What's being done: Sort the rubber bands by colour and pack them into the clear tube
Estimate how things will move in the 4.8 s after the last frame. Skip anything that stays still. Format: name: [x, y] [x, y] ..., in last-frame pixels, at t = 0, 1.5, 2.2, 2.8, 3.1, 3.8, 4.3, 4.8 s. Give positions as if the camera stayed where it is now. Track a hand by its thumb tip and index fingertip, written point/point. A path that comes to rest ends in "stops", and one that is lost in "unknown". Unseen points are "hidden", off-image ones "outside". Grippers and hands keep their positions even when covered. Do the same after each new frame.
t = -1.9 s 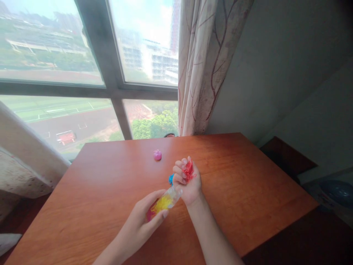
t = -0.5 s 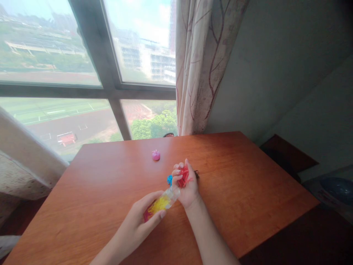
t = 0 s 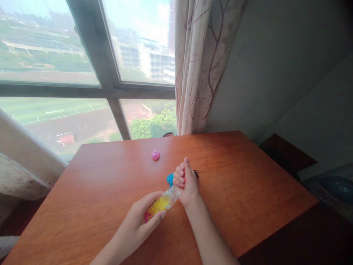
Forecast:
clear plastic tube: [163, 203] [160, 203] [159, 201] [158, 201] [159, 201] [157, 202] stops
bunch of red rubber bands: hidden [180, 181] [176, 181] [174, 184] [174, 185] [171, 186] [167, 185] [169, 189]
left hand: [165, 210]/[168, 198] [166, 206]/[168, 196] [164, 204]/[165, 191] [163, 204]/[165, 192] [163, 205]/[165, 193] [162, 204]/[164, 193] [159, 201]/[159, 191] [161, 202]/[163, 193]
right hand: [189, 158]/[184, 171] [187, 161]/[182, 175] [184, 163]/[179, 175] [184, 164]/[178, 180] [183, 163]/[178, 179] [182, 165]/[174, 182] [168, 175]/[165, 177] [169, 184]/[171, 179]

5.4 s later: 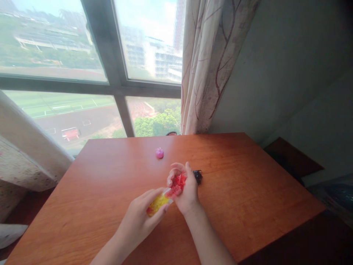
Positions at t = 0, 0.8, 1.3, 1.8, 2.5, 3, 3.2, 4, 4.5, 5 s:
clear plastic tube: [162, 199] [160, 198] [159, 199] [159, 200] [159, 199] [161, 201] [160, 200] [157, 193] [165, 200] [163, 198]
bunch of red rubber bands: [178, 184] [172, 188] [171, 189] [172, 190] [170, 191] [171, 193] [170, 190] [163, 186] [161, 201] [162, 198]
left hand: [166, 204]/[169, 194] [166, 200]/[167, 189] [164, 202]/[166, 192] [165, 203]/[167, 194] [165, 201]/[166, 191] [165, 204]/[168, 193] [164, 202]/[166, 191] [160, 198]/[162, 184] [163, 207]/[169, 192] [163, 206]/[166, 189]
right hand: [186, 162]/[174, 167] [175, 179]/[175, 169] [187, 164]/[182, 161] [182, 169]/[178, 157] [172, 185]/[173, 169] [183, 166]/[174, 170] [180, 167]/[165, 172] [181, 188]/[170, 179] [182, 216]/[174, 218] [188, 224]/[169, 204]

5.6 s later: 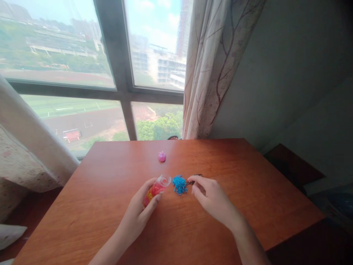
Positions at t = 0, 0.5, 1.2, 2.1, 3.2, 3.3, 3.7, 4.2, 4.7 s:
clear plastic tube: [157, 190] [152, 188] [154, 189] [160, 194] [166, 201] stops
bunch of red rubber bands: [157, 189] [153, 187] [155, 187] [161, 194] [167, 201] stops
bunch of blue rubber bands: [179, 185] [173, 183] hidden [199, 185] [189, 182] [189, 182] [187, 182] [184, 188] [186, 184]
left hand: [160, 195]/[161, 182] [156, 191]/[157, 179] [158, 193]/[159, 181] [164, 199]/[166, 187] [170, 206]/[171, 196] stops
right hand: [195, 188]/[187, 186] [167, 187]/[172, 180] [170, 189]/[172, 191] [199, 163]/[199, 176] [194, 162]/[189, 173] stops

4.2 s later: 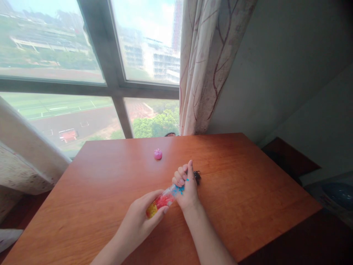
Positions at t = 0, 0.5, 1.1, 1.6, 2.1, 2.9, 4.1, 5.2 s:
bunch of blue rubber bands: [180, 187] [182, 183] [179, 189] [178, 183] [179, 184] [180, 185] [175, 185] [172, 186]
right hand: [190, 160]/[185, 173] [189, 162]/[184, 173] [183, 161]/[180, 175] [187, 163]/[183, 173] [187, 163]/[184, 175] [189, 165]/[188, 180] [188, 165]/[179, 176] [180, 165]/[175, 178]

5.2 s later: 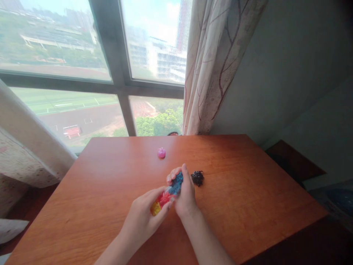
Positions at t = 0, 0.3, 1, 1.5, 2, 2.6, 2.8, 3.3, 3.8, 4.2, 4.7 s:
left hand: [169, 202]/[170, 193] [170, 202]/[172, 193] [168, 200]/[169, 192] [169, 204]/[172, 196] [167, 200]/[167, 192] [165, 199]/[165, 191] [166, 201]/[165, 193] [168, 200]/[169, 191] [170, 202]/[171, 197] [169, 202]/[169, 201] [168, 201]/[169, 192]
right hand: [184, 164]/[179, 176] [189, 163]/[183, 176] [187, 165]/[179, 180] [186, 163]/[181, 179] [183, 168]/[178, 180] [174, 176]/[174, 178] [173, 180]/[177, 180] [180, 178]/[179, 180] [189, 163]/[183, 174] [190, 163]/[182, 173] [180, 170]/[175, 165]

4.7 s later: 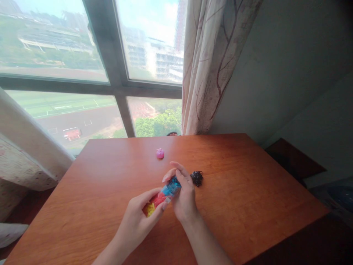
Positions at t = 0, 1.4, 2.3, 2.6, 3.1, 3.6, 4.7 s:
clear plastic tube: [160, 199] [161, 197] [165, 207] [166, 207] [165, 206] [166, 206] [158, 196]
bunch of red rubber bands: [158, 199] [159, 200] [162, 207] [159, 210] [159, 208] [161, 209] [154, 199]
bunch of blue rubber bands: [172, 187] [171, 190] [174, 204] [169, 208] [171, 205] [170, 207] [164, 191]
left hand: [166, 203]/[168, 193] [162, 203]/[164, 189] [164, 213]/[174, 194] [166, 214]/[175, 198] [166, 213]/[173, 197] [164, 214]/[175, 197] [163, 202]/[166, 188]
right hand: [178, 171]/[172, 166] [177, 173]/[161, 172] [176, 209]/[167, 194] [174, 202]/[168, 193] [180, 206]/[169, 198] [174, 209]/[168, 199] [188, 173]/[189, 176]

